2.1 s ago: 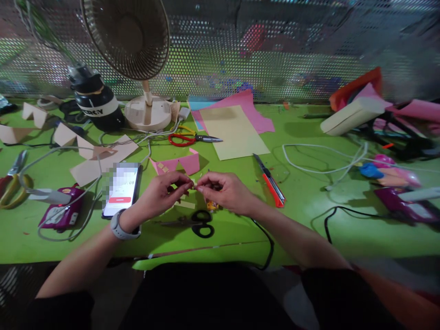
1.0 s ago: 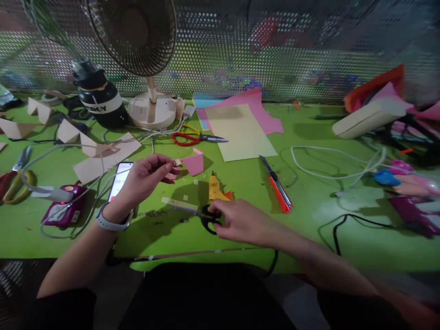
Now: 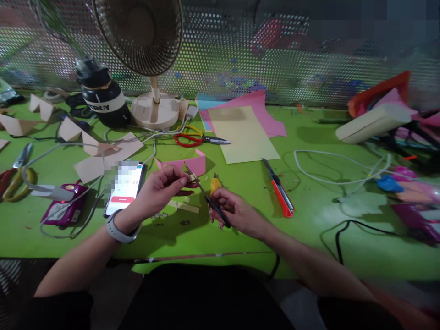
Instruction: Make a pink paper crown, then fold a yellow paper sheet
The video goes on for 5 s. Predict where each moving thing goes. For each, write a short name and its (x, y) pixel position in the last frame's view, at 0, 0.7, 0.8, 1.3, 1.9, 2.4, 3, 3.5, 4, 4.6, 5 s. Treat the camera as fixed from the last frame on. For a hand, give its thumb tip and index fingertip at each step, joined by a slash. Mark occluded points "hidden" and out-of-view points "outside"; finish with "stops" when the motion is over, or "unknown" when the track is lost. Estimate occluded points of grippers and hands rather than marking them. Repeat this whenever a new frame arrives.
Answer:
black-handled scissors: (211, 202) (211, 201) (211, 201) (211, 202) (210, 202) (210, 203) (197, 217) (194, 226) stops
small yellow paper piece: (192, 178) (192, 177) (192, 177) (192, 178) (192, 178) (192, 178) (167, 152) (201, 190) (205, 200) (206, 197) (204, 196)
left hand: (192, 180)/(187, 181) (193, 180)/(187, 181) (193, 181)/(187, 182) (192, 180)/(188, 181) (191, 180)/(188, 181) (191, 180)/(187, 181) (167, 155)/(165, 155) (191, 197)/(200, 194) (190, 210)/(207, 208) (203, 201)/(203, 204) (206, 203)/(206, 205)
right hand: (204, 218)/(212, 208) (203, 217)/(213, 208) (203, 217)/(213, 209) (204, 217)/(213, 210) (205, 216)/(213, 210) (205, 215)/(213, 209) (202, 230)/(204, 222) (206, 207)/(203, 209) (211, 202)/(209, 204) (208, 201)/(207, 201) (208, 202)/(202, 201)

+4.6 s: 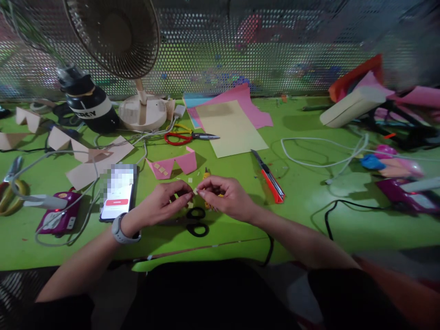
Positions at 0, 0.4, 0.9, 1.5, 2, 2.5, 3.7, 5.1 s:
yellow hot glue gun: (208, 182) (208, 182) (208, 182) (215, 191) (220, 195) (219, 195) (220, 195) (224, 188)
small yellow paper piece: (195, 192) (193, 191) (194, 188) (188, 178) stops
left hand: (192, 196)/(193, 200) (195, 198)/(197, 199) (195, 192)/(196, 197) (188, 181)/(188, 186) (187, 182)/(187, 185) (186, 184)/(190, 184) (186, 185)/(189, 184) (185, 181)/(185, 183)
right hand: (197, 195)/(197, 196) (197, 196)/(192, 196) (198, 193)/(191, 190) (225, 200)/(220, 190) (213, 204)/(224, 201) (211, 205)/(227, 205) (210, 206)/(230, 205) (222, 195)/(228, 191)

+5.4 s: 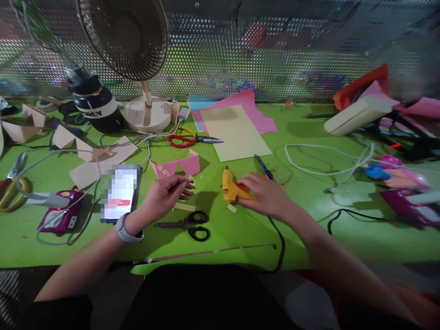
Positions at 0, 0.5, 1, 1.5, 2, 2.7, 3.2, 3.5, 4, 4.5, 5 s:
pink paper crown: (177, 166) (177, 166) (177, 166) (177, 166) (182, 167) (178, 171) (180, 173) (181, 174) (183, 179) (184, 181) (185, 183)
small yellow paper piece: (191, 182) (196, 185) (195, 188) (195, 188) (193, 168) (189, 166) (192, 166) (193, 168) (197, 173) stops
left hand: (190, 185)/(190, 185) (195, 190)/(192, 196) (193, 189)/(192, 197) (191, 188)/(193, 195) (181, 172)/(180, 174) (183, 167)/(190, 160) (185, 170)/(195, 160) (186, 170)/(196, 161) (187, 175)/(196, 163) (188, 178)/(202, 161) (186, 180)/(201, 161)
right hand: (235, 197)/(238, 188) (209, 189)/(200, 188) (206, 189)/(197, 189) (203, 187)/(196, 189) (192, 169)/(196, 170) (188, 169)/(191, 167) (190, 169)/(192, 166) (193, 170)/(194, 168) (197, 177)/(199, 174) stops

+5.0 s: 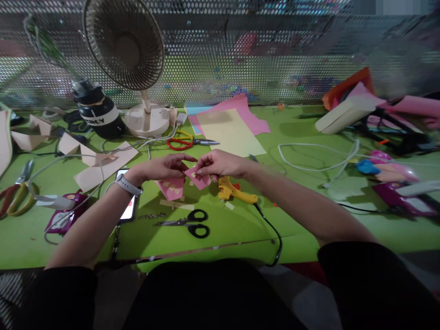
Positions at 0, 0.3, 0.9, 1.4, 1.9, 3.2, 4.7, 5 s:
pink paper crown: (184, 182) (184, 182) (184, 184) (184, 185) (183, 185) (182, 180) (179, 170) (175, 169)
small yellow paper piece: (193, 175) (194, 175) (192, 176) (192, 176) (191, 176) hidden hidden (180, 165)
left hand: (185, 180)/(199, 161) (186, 180)/(198, 163) (187, 181)/(199, 166) (186, 182)/(199, 167) (187, 183)/(198, 168) (186, 171)/(193, 164) (182, 173)/(182, 166) (192, 196)/(192, 194)
right hand: (195, 176)/(194, 174) (194, 176)/(195, 175) (192, 178)/(194, 176) (193, 177)/(194, 177) (192, 179)/(193, 178) (194, 168)/(196, 165) (193, 184)/(193, 187) (193, 189)/(195, 189)

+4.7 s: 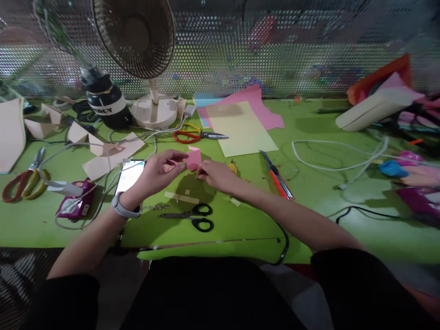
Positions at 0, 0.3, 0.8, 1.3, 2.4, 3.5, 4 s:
black-handled scissors: (192, 216) (192, 216) (192, 216) (192, 216) (192, 216) (213, 181) (209, 193)
small yellow paper piece: (197, 176) (197, 184) (199, 185) (196, 180) (179, 156) (181, 165) (187, 174)
left hand: (188, 165)/(188, 159) (196, 189)/(197, 187) (199, 188)/(199, 192) (196, 184)/(195, 188) (180, 163)/(181, 166) (179, 168)/(180, 171) (184, 176)/(184, 178)
right hand: (198, 178)/(198, 180) (199, 182)/(200, 182) (206, 184)/(207, 183) (223, 184)/(221, 177) (269, 180)/(274, 177) (212, 194)/(219, 190) (203, 205)/(210, 201)

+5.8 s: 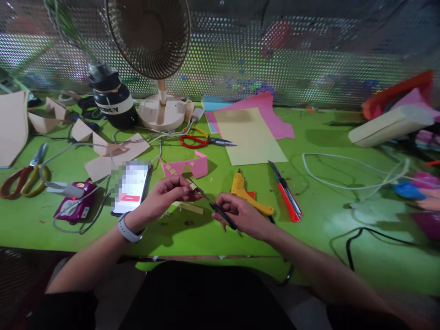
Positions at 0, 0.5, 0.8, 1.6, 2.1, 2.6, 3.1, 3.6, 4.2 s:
black-handled scissors: (214, 206) (219, 200) (204, 212) (203, 220) (203, 220) (203, 220) (203, 220) (203, 220) (205, 215)
small yellow paper piece: (193, 186) (192, 187) (191, 190) (199, 208) (203, 195) (202, 199) (202, 200) (201, 198) (195, 188)
left hand: (191, 189)/(189, 191) (190, 190)/(188, 192) (189, 192)/(186, 194) (199, 215)/(197, 215) (204, 201)/(200, 205) (203, 204)/(197, 210) (203, 205)/(198, 207) (203, 202)/(198, 206) (195, 191)/(192, 193)
right hand: (208, 220)/(219, 214) (211, 211)/(218, 208) (208, 220)/(214, 217) (203, 214)/(205, 215) (205, 196)/(206, 198) (205, 200)/(204, 203) (202, 199)/(206, 205) (203, 198)/(206, 204) (213, 221)/(212, 209)

